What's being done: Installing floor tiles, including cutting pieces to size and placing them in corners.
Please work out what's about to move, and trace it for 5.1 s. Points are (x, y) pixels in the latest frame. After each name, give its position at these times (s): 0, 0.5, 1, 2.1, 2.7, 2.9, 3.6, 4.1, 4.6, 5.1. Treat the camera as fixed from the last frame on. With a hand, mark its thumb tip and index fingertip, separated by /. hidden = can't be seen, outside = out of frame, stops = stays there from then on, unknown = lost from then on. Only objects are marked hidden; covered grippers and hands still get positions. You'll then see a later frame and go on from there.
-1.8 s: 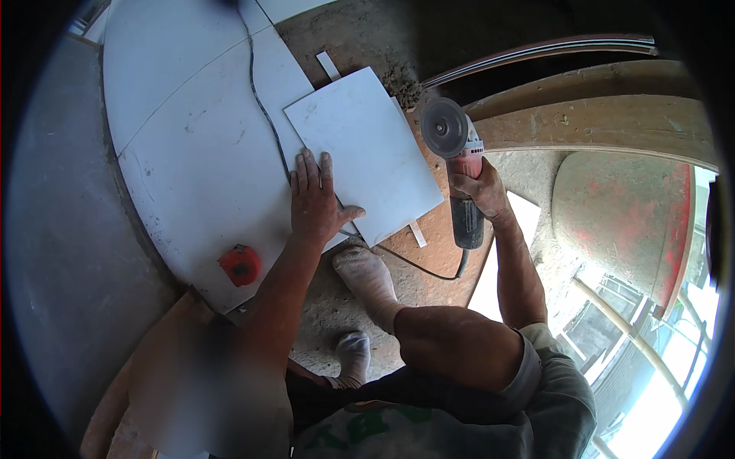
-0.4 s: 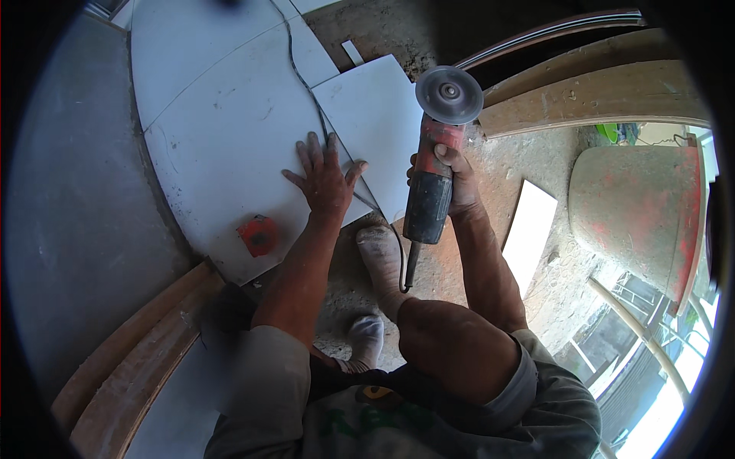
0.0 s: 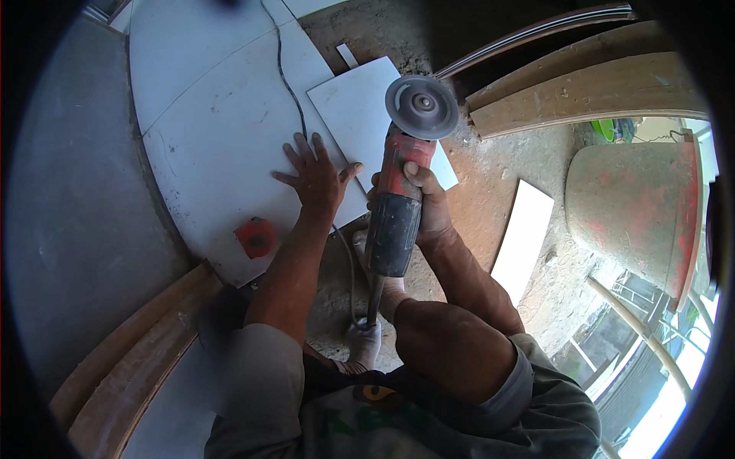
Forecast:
red and black angle grinder: (405, 166) (434, 150) (483, 174) (496, 224) stops
left hand: (358, 168)/(313, 138) (359, 170)/(335, 132) (357, 166)/(332, 121) (354, 164)/(327, 116) unknown
right hand: (412, 167)/(383, 168) (434, 158)/(422, 153) (477, 188)/(484, 177) (495, 240)/(508, 221) stops

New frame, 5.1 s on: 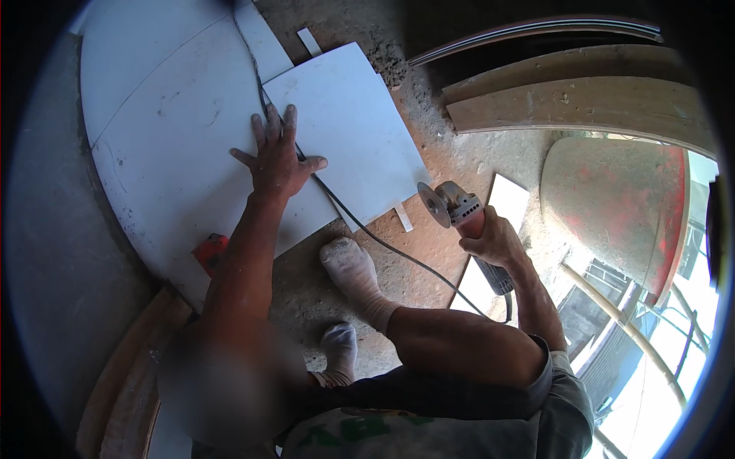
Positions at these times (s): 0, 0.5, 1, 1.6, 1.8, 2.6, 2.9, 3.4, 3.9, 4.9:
red and black angle grinder: (469, 225) (469, 223) (467, 219) (467, 213) (467, 213) (466, 210) (465, 209) (465, 206) (464, 202) (461, 198)
right hand: (468, 243)/(482, 221) (467, 241)/(482, 220) (465, 239)/(480, 219) (465, 232)/(479, 213) (464, 232)/(479, 211) (463, 228)/(477, 207) (464, 228)/(476, 207) (462, 225)/(475, 204) (462, 222)/(476, 202) (458, 216)/(473, 196)

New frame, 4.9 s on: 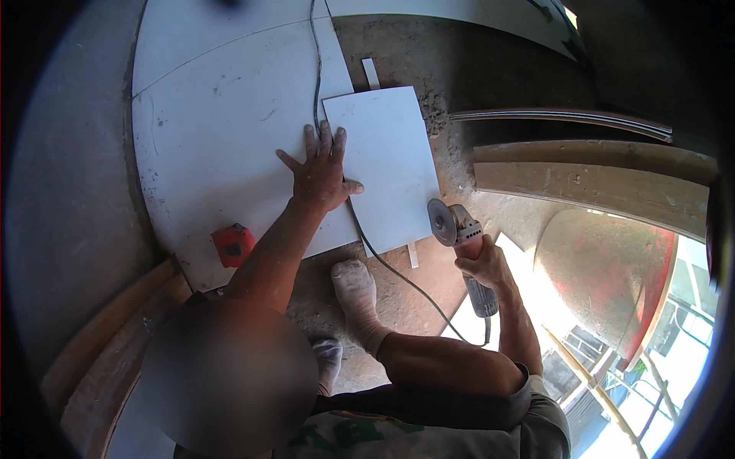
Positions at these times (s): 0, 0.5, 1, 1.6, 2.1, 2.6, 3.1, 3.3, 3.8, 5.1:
red and black angle grinder: (467, 247) (466, 243) (466, 241) (464, 236) (464, 234) (463, 229) (463, 223) (462, 222) (461, 219) (459, 207)
right hand: (462, 262)/(478, 248) (461, 259)/(477, 245) (460, 256)/(476, 242) (458, 252)/(475, 237) (457, 250)/(474, 235) (457, 245)/(474, 231) (456, 239)/(474, 225) (456, 238)/(474, 224) (455, 234)/(473, 221) (452, 222)/(470, 209)

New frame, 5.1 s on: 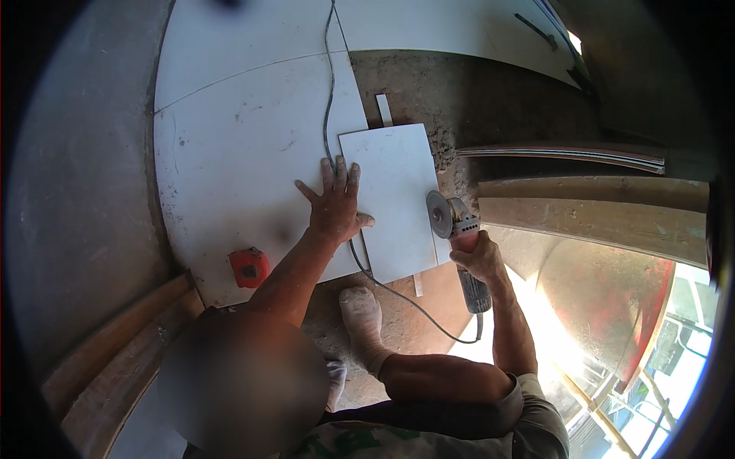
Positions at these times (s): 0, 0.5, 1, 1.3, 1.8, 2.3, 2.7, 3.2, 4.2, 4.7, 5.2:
red and black angle grinder: (463, 239) (463, 235) (462, 233) (461, 231) (462, 227) (461, 229) (460, 224) (461, 218) (459, 211) (457, 202) (458, 200)
right hand: (456, 254)/(474, 241) (456, 249)/(473, 234) (456, 248)/(472, 233) (455, 246)/(472, 231) (455, 241)/(473, 224) (454, 242)/(471, 223) (454, 238)/(470, 226) (453, 232)/(469, 221) (452, 226)/(465, 212) (450, 216)/(463, 204) (449, 214)/(464, 204)

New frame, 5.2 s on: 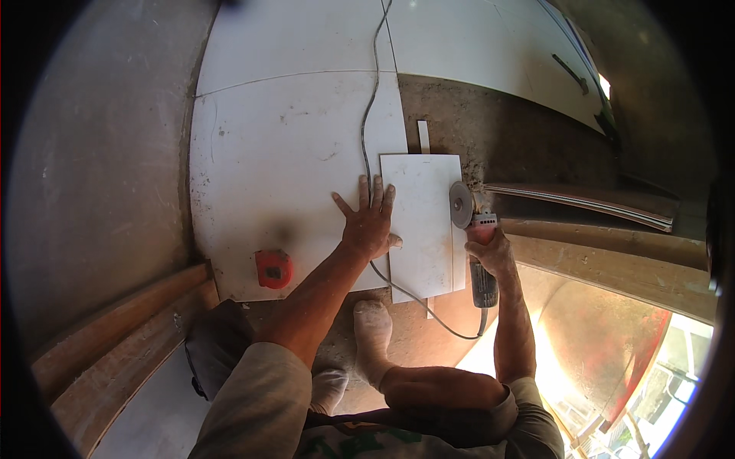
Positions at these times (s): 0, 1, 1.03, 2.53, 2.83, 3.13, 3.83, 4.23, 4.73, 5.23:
red and black angle grinder: (480, 232) (480, 224) (480, 224) (478, 215) (479, 211) (478, 211) (476, 204) (475, 202) stops
right hand: (471, 244)/(485, 236) (470, 236)/(482, 222) (469, 236)/(481, 222) (468, 227)/(485, 216) (470, 224)/(485, 214) (470, 222)/(484, 210) (467, 215)/(485, 203) stops

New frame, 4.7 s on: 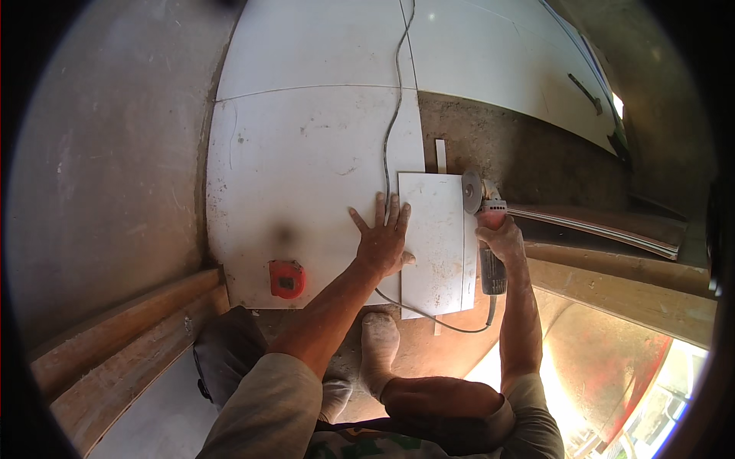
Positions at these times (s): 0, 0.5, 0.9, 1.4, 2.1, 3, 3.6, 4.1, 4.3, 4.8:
red and black angle grinder: (489, 219) (488, 217) (488, 214) (492, 210) (491, 194) (633, 190) hidden hidden hidden hidden
white rectangular tile piece: (436, 243) (436, 243) (436, 243) (436, 243) (436, 243) (411, 309) hidden hidden hidden outside
right hand: (479, 231)/(497, 222) (479, 229)/(499, 219) (479, 226)/(496, 217) (484, 215)/(501, 212) (498, 185)/(481, 189) (645, 180)/(610, 173) unknown

